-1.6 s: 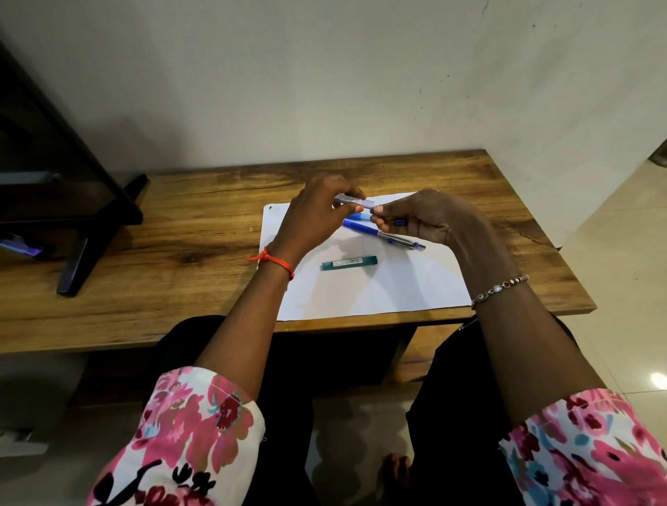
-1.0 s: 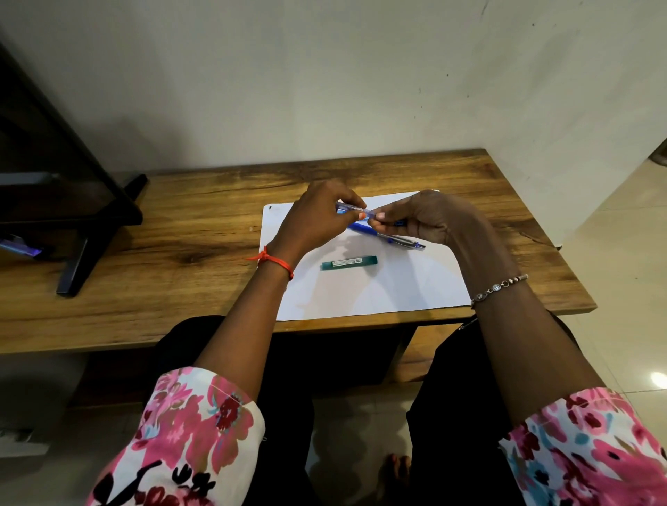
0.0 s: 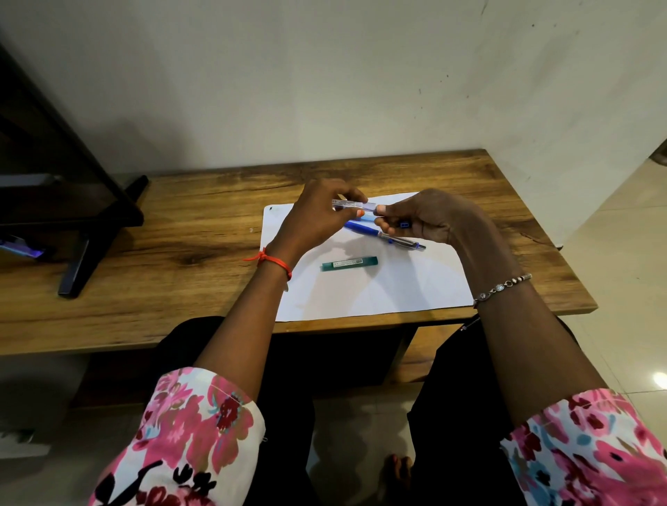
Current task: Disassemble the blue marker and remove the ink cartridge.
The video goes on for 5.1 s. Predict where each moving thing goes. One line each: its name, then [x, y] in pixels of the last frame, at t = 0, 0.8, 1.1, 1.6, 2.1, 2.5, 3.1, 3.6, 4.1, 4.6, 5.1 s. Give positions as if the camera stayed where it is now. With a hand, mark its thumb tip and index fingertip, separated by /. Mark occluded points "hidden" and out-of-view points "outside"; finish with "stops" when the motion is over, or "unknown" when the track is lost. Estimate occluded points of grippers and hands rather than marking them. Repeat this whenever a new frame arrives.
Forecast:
blue translucent lead case: [354, 204] [353, 197] [353, 194] [351, 188] [353, 188] [349, 187] [362, 187] [352, 182] [354, 186] stops
blue lead case cap: [403, 224] hidden hidden hidden hidden hidden hidden hidden hidden [376, 183] [375, 187]
left hand: [361, 209]/[364, 200] [363, 200]/[364, 191] [361, 196]/[362, 188] [358, 189]/[360, 180] [359, 190]/[360, 180] [356, 187]/[357, 180] [365, 189]/[371, 182] [357, 185]/[356, 175] [358, 188]/[357, 178] [361, 192]/[358, 182] [359, 196]/[359, 186]
right hand: [378, 212]/[374, 217] [381, 185]/[389, 200] [388, 168]/[390, 189] [387, 166]/[394, 185] [393, 158]/[393, 175] [409, 149]/[406, 163] [398, 153]/[397, 166] [406, 165]/[402, 164] [380, 177]/[381, 178] [383, 183]/[373, 170] [383, 185]/[372, 174]

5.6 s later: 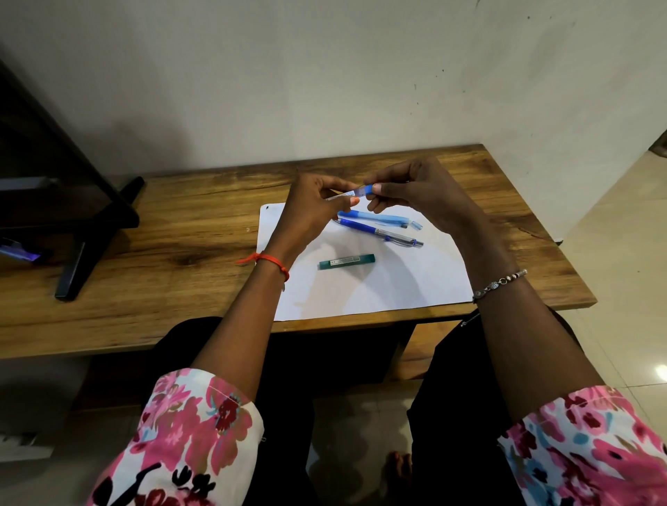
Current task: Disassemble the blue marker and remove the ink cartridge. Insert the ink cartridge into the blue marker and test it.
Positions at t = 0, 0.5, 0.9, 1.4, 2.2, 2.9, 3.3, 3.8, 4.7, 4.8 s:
blue translucent lead case: [351, 193] [349, 198] [339, 241] [345, 245] stops
blue lead case cap: [369, 190] [365, 197] [361, 234] [366, 243] stops
thin pencil lead: hidden hidden hidden hidden [425, 160] [429, 150] [425, 132] [419, 131] hidden hidden
light blue mechanical pencil: [372, 217] [372, 217] [372, 217] [372, 217] [378, 217] [379, 199] [371, 173] stops
left hand: [354, 198]/[354, 188] [356, 204]/[354, 193] [335, 194]/[338, 191] [354, 200]/[361, 193] [365, 209]/[371, 202] [366, 196]/[370, 195] [358, 178]/[363, 174] stops
right hand: [375, 189]/[366, 183] [371, 200]/[362, 192] [368, 233]/[364, 232] [373, 191]/[372, 197] [419, 166]/[417, 173] [421, 159]/[415, 160] [417, 139]/[416, 134] [411, 139]/[410, 134] [406, 224]/[405, 214] [404, 229]/[405, 216]

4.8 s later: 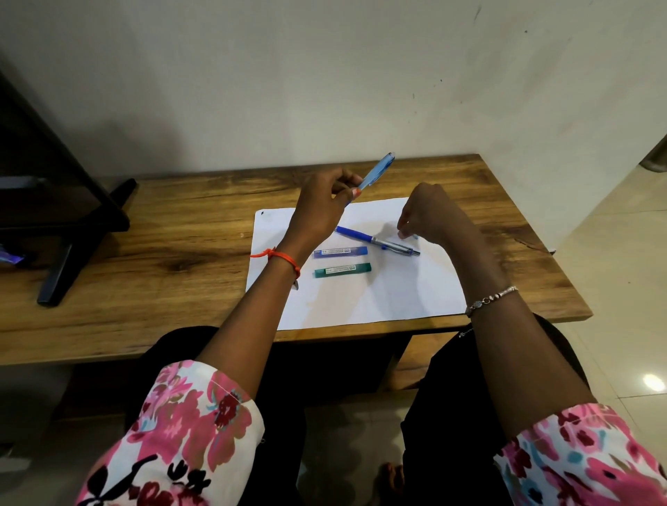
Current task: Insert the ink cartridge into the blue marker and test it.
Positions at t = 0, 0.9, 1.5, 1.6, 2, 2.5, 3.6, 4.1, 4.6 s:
light blue mechanical pencil: [366, 182] [368, 182] [368, 184] [367, 184] [367, 185] [367, 185] [367, 184] [368, 185] [385, 181]
small dark eraser plug: [401, 234] [397, 155] [397, 156] [398, 156] [396, 159] [398, 157] hidden hidden hidden
clear blue pencil end cap: [413, 233] [413, 233] [413, 233] [413, 233] [413, 233] [413, 233] [403, 152] [398, 159] [409, 155]
left hand: [355, 186]/[358, 182] [356, 189]/[359, 184] [355, 189]/[360, 185] [355, 189]/[359, 184] [354, 189]/[358, 186] [353, 190]/[358, 187] [354, 191]/[357, 187] [357, 192]/[359, 188] [376, 190]/[376, 184]
right hand: [401, 236]/[402, 224] [401, 152]/[398, 144] [401, 157]/[395, 146] [402, 157]/[394, 146] [400, 159]/[397, 144] [407, 167]/[403, 154] [409, 153]/[406, 141] [404, 157]/[402, 146] [408, 133]/[382, 154]

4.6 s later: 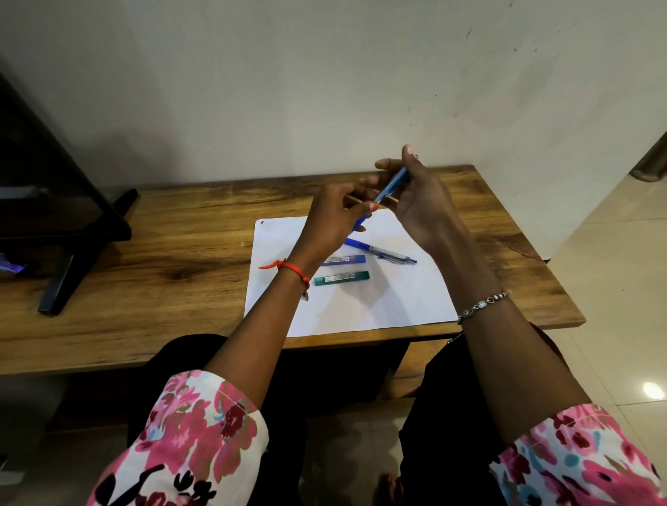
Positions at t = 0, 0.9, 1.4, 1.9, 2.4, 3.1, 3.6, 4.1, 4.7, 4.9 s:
light blue mechanical pencil: [382, 195] [432, 187] [431, 187] [432, 187] [427, 185] [439, 178] [436, 175] stops
clear blue pencil end cap: [405, 169] [482, 151] [475, 143] [476, 146] [469, 139] [487, 140] [476, 130] [470, 124] [460, 130] [461, 126]
left hand: [374, 201]/[374, 196] [370, 242]/[379, 238] [376, 232]/[382, 240] [374, 237]/[385, 243] [378, 236]/[387, 241] [369, 230]/[381, 237] [376, 239]/[387, 243] [381, 242]/[392, 245] stops
right hand: [404, 147]/[379, 168] [472, 138]/[466, 163] [464, 134]/[454, 162] [465, 134]/[456, 162] [465, 132]/[445, 162] [487, 130]/[442, 164] [473, 119]/[428, 159] [466, 115]/[420, 159] [455, 120]/[417, 161] [457, 119]/[414, 160]

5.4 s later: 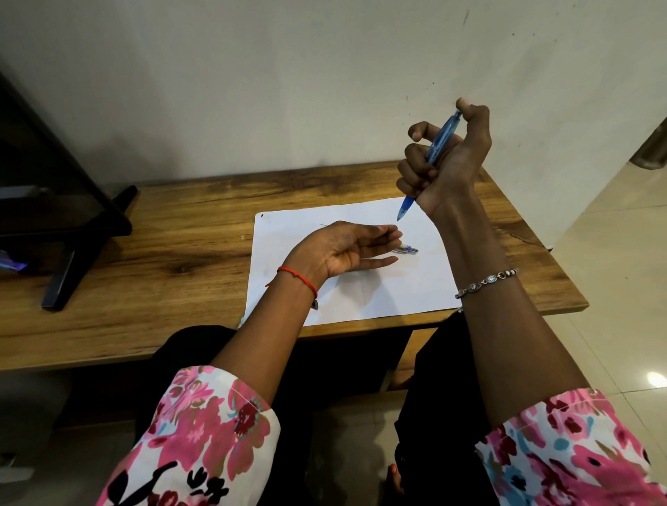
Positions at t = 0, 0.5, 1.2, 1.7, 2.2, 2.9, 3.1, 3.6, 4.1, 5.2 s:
light blue mechanical pencil: [429, 164] [428, 165] [431, 163] [434, 163] [436, 164] [434, 166] [438, 164] [439, 167] stops
clear blue pencil end cap: [459, 113] [456, 112] [461, 109] [467, 109] [471, 111] [466, 114] [472, 111] [474, 117] [479, 119] [479, 122]
right hand: [455, 105]/[416, 146] [454, 105]/[415, 149] [457, 104]/[415, 142] [462, 103]/[418, 143] [466, 105]/[421, 142] [463, 106]/[421, 147] [466, 106]/[422, 146] [468, 111]/[427, 150] [472, 111]/[430, 149] [475, 112]/[433, 147]

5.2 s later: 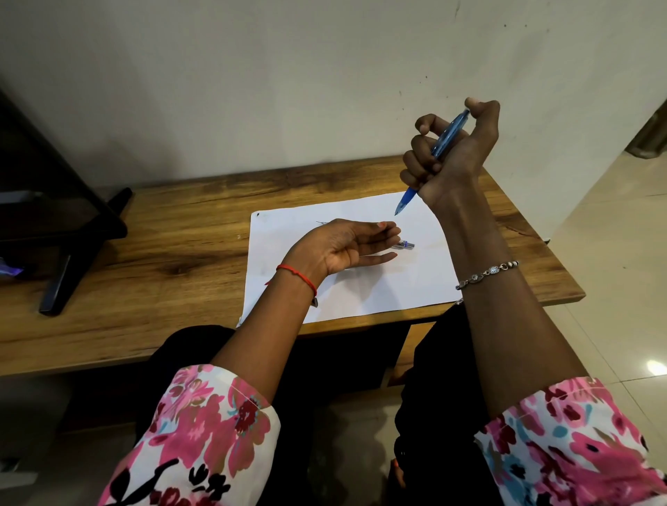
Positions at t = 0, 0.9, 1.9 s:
light blue mechanical pencil: [431, 162] [434, 162] [369, 182]
left hand: [383, 232]/[394, 235] [381, 227]/[393, 231] [338, 181]/[339, 183]
right hand: [462, 102]/[422, 137] [471, 106]/[425, 139] [379, 182]/[372, 178]

